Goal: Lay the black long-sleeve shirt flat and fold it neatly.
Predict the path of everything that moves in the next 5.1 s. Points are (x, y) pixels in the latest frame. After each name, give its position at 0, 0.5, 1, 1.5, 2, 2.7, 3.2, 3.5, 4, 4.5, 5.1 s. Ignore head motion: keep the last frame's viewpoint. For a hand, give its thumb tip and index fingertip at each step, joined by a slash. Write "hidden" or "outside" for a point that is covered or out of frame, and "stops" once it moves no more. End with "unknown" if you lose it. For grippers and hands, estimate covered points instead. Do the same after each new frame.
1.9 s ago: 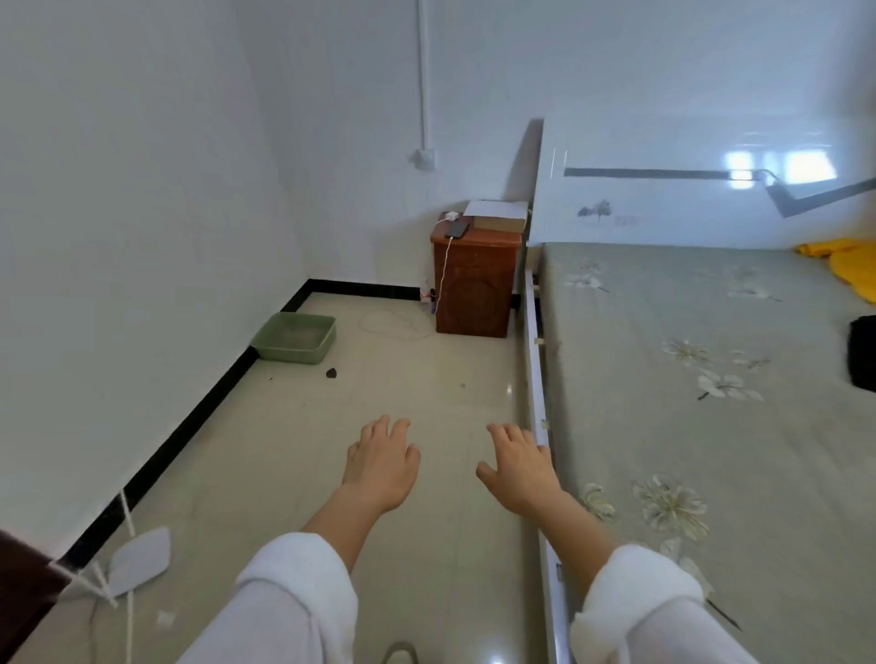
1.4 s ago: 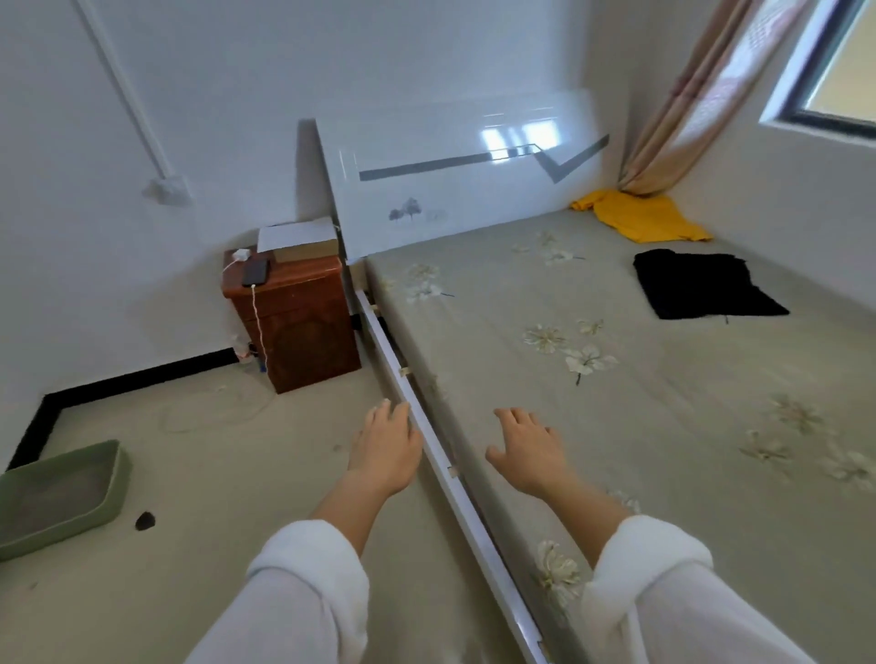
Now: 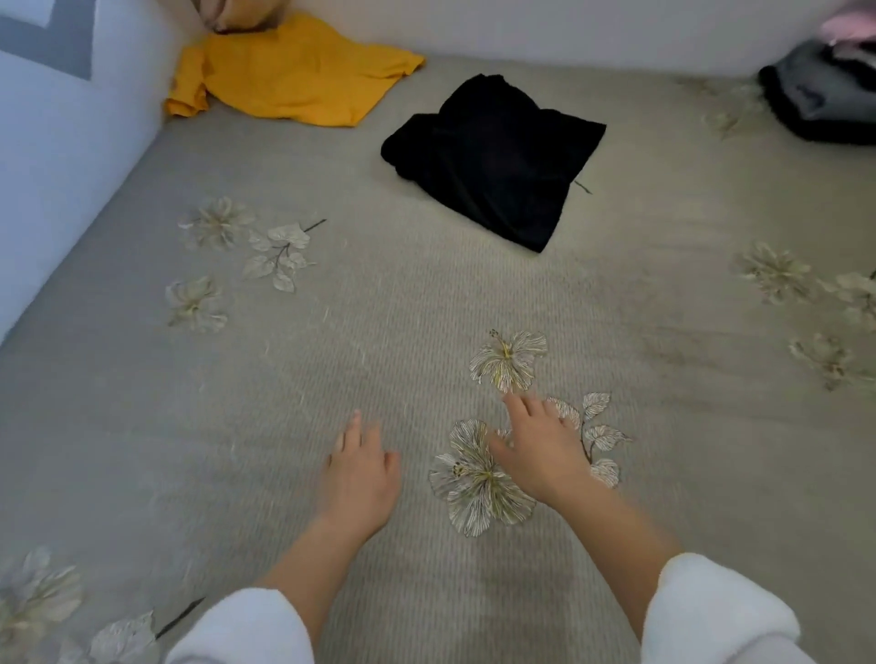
black long-sleeve shirt: (495, 157) (495, 157) (502, 196) (482, 242) (477, 400) (536, 576) outside outside hidden hidden outside
left hand: (390, 443)/(375, 413) (415, 333)/(403, 303) (414, 336)/(404, 310) (413, 333)/(402, 305) (429, 447)/(442, 426) (404, 585)/(373, 558) outside unknown
right hand: (488, 426)/(505, 387) (472, 342)/(485, 313) (513, 243)/(523, 233) (480, 315)/(489, 303) (538, 606)/(534, 611) (479, 645)/(494, 606) outside outside/(498, 603) unknown

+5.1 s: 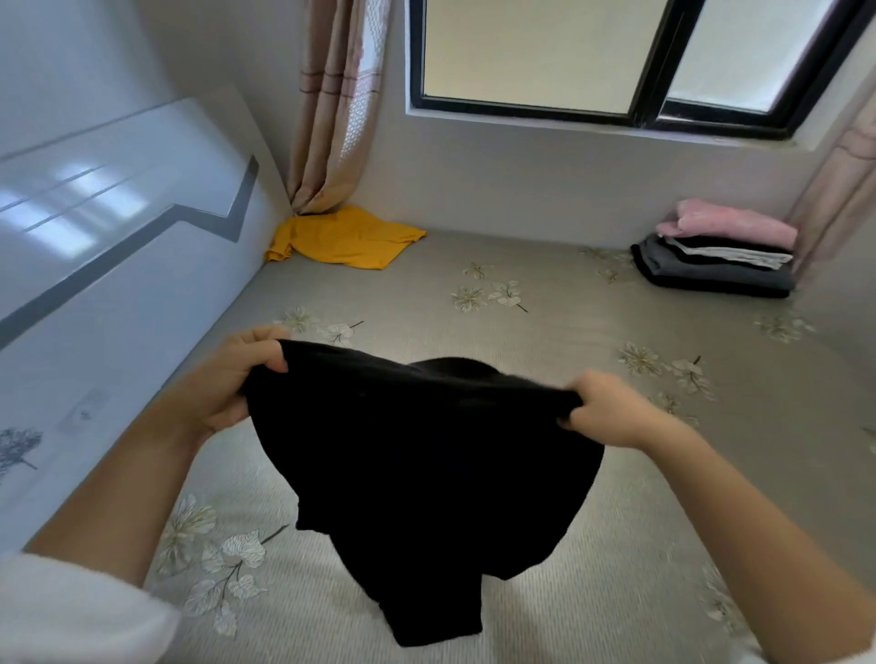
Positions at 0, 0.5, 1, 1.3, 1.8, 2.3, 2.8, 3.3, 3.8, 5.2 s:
black long-sleeve shirt: (424, 472) (456, 403) (481, 314) (475, 277) (470, 463) (468, 462) (464, 469) (470, 492) (468, 485) (470, 476)
left hand: (287, 364)/(266, 362) (290, 309)/(292, 294) (337, 226)/(342, 221) (340, 271)/(352, 250) (359, 584)/(364, 558) (414, 562)/(412, 526) (378, 542)/(347, 531) (377, 571)/(353, 552) (432, 407)/(431, 396) (441, 380)/(430, 364)
right hand: (565, 415)/(572, 420) (606, 419)/(604, 396) (623, 273)/(611, 283) (655, 299)/(645, 280) (564, 568)/(577, 542) (490, 568)/(480, 561) (543, 564)/(551, 583) (567, 569)/(597, 560) (529, 418)/(534, 411) (532, 398)/(540, 384)

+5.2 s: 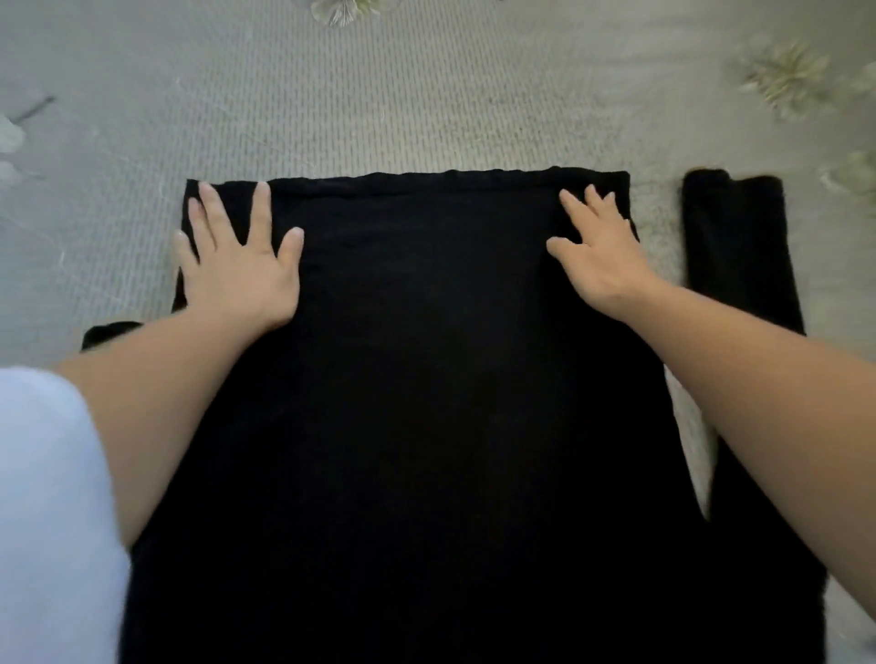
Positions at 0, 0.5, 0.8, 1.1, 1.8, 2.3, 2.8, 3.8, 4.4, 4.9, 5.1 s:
black long-sleeve shirt: (424, 465) (397, 485) (395, 490) outside (425, 545) (436, 534) (365, 647) (409, 567) (417, 513) (400, 549) (392, 567)
left hand: (296, 231)/(258, 188) (624, 571)/(611, 494) (648, 585)/(622, 493) outside outside (53, 557)/(29, 567) outside outside/(310, 659) outside/(308, 649) outside/(313, 645) outside
right hand: (556, 231)/(572, 186) (787, 344)/(807, 373) outside unknown

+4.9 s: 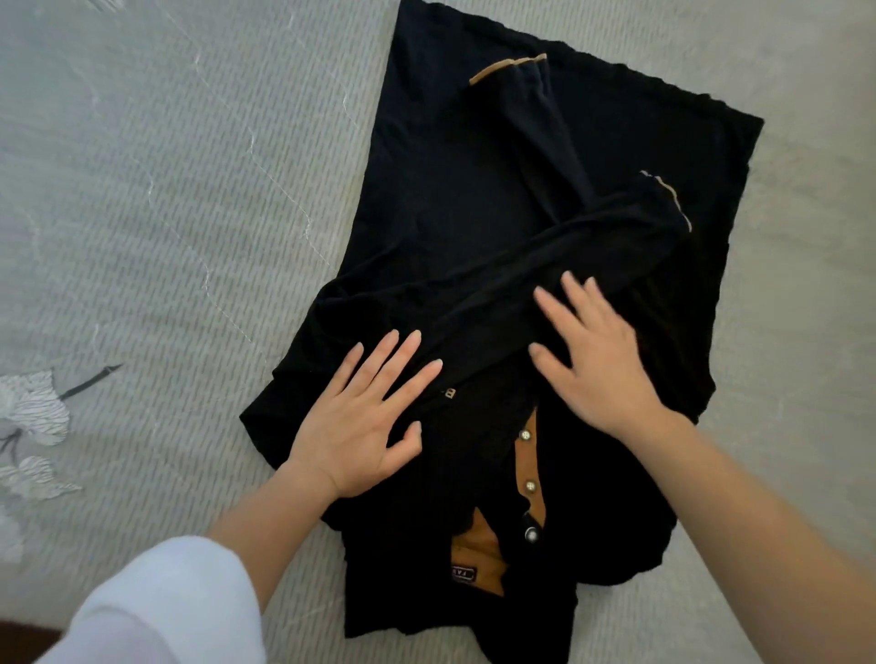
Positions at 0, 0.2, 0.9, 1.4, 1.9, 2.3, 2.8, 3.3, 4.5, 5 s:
black long-sleeve shirt: (513, 315) (504, 324) (523, 355) (514, 557) (528, 384) (523, 379) (483, 418) (464, 400) (378, 447) (375, 465)
left hand: (417, 422)/(430, 358) (419, 450)/(435, 386) (408, 477)/(417, 464) outside (390, 287)/(357, 236) (351, 393)/(340, 348) (534, 556)/(529, 489) (590, 627)/(588, 582) (266, 544)/(262, 532) (305, 405)/(283, 343)
right hand: (534, 339)/(546, 278) (569, 448)/(572, 384) (621, 504)/(569, 459) outside (698, 405)/(727, 375) (655, 483)/(691, 452) (694, 462)/(699, 471) (637, 407)/(718, 378) (508, 495)/(520, 528) (409, 393)/(392, 320)

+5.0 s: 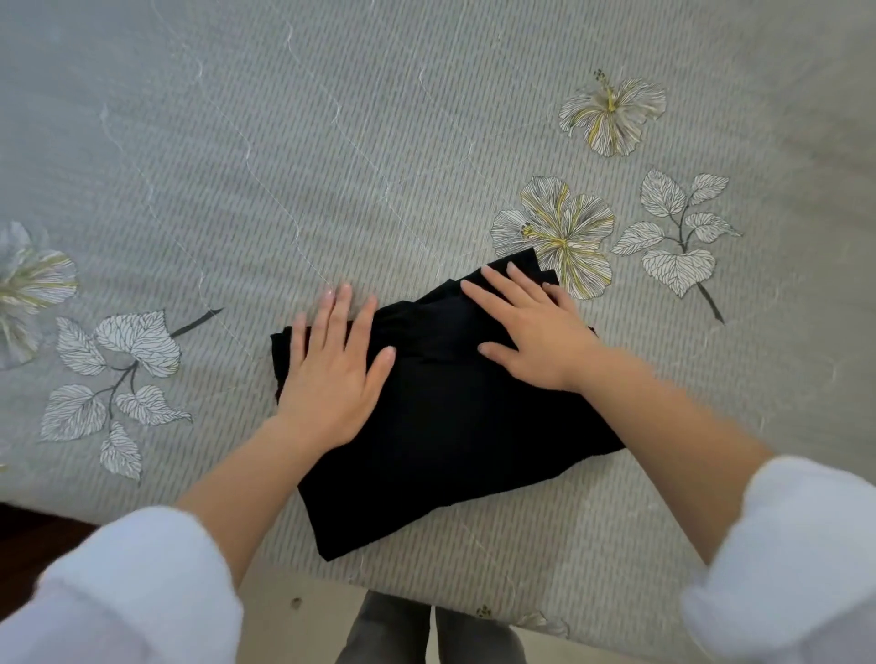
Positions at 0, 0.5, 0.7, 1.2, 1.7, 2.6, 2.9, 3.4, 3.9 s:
black long-sleeve shirt: (445, 408) (432, 428) (442, 454) outside hidden hidden hidden outside outside
left hand: (391, 344)/(366, 292) (351, 388)/(345, 384) (349, 429)/(352, 426) outside unknown
right hand: (479, 342)/(465, 274) (479, 369)/(481, 347) (535, 394)/(527, 371) outside unknown

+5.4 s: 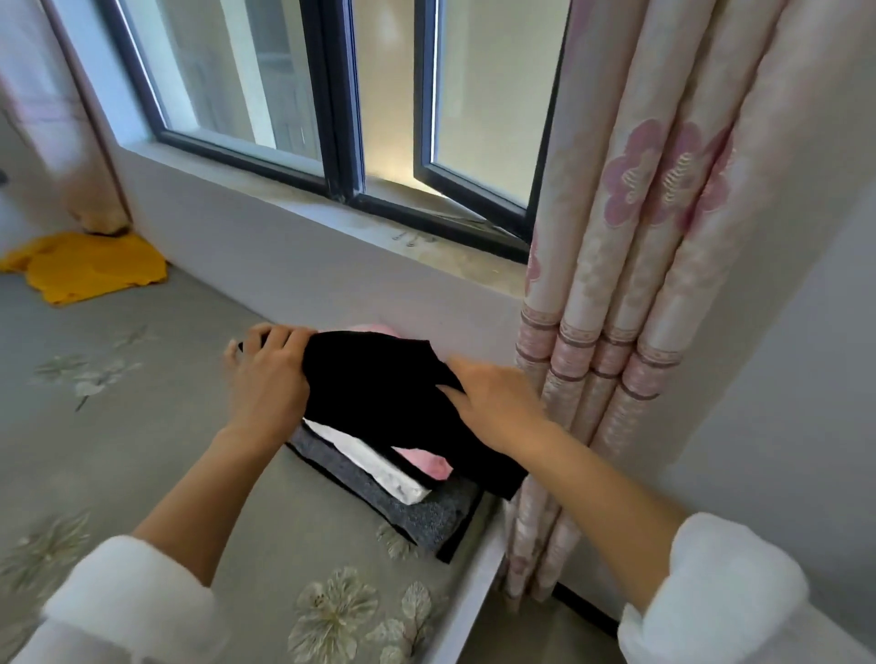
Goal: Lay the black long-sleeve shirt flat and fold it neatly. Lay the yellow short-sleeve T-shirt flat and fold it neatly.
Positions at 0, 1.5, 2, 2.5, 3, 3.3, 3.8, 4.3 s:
black long-sleeve shirt: (390, 394) (388, 382) (406, 370) (406, 370) hidden hidden hidden hidden
left hand: (288, 367)/(308, 342) (345, 377)/(339, 362) (346, 399)/(339, 383) (212, 661)/(189, 632) unknown
right hand: (436, 378)/(450, 365) (384, 405)/(389, 386) (403, 422)/(404, 390) (316, 605)/(302, 541) unknown

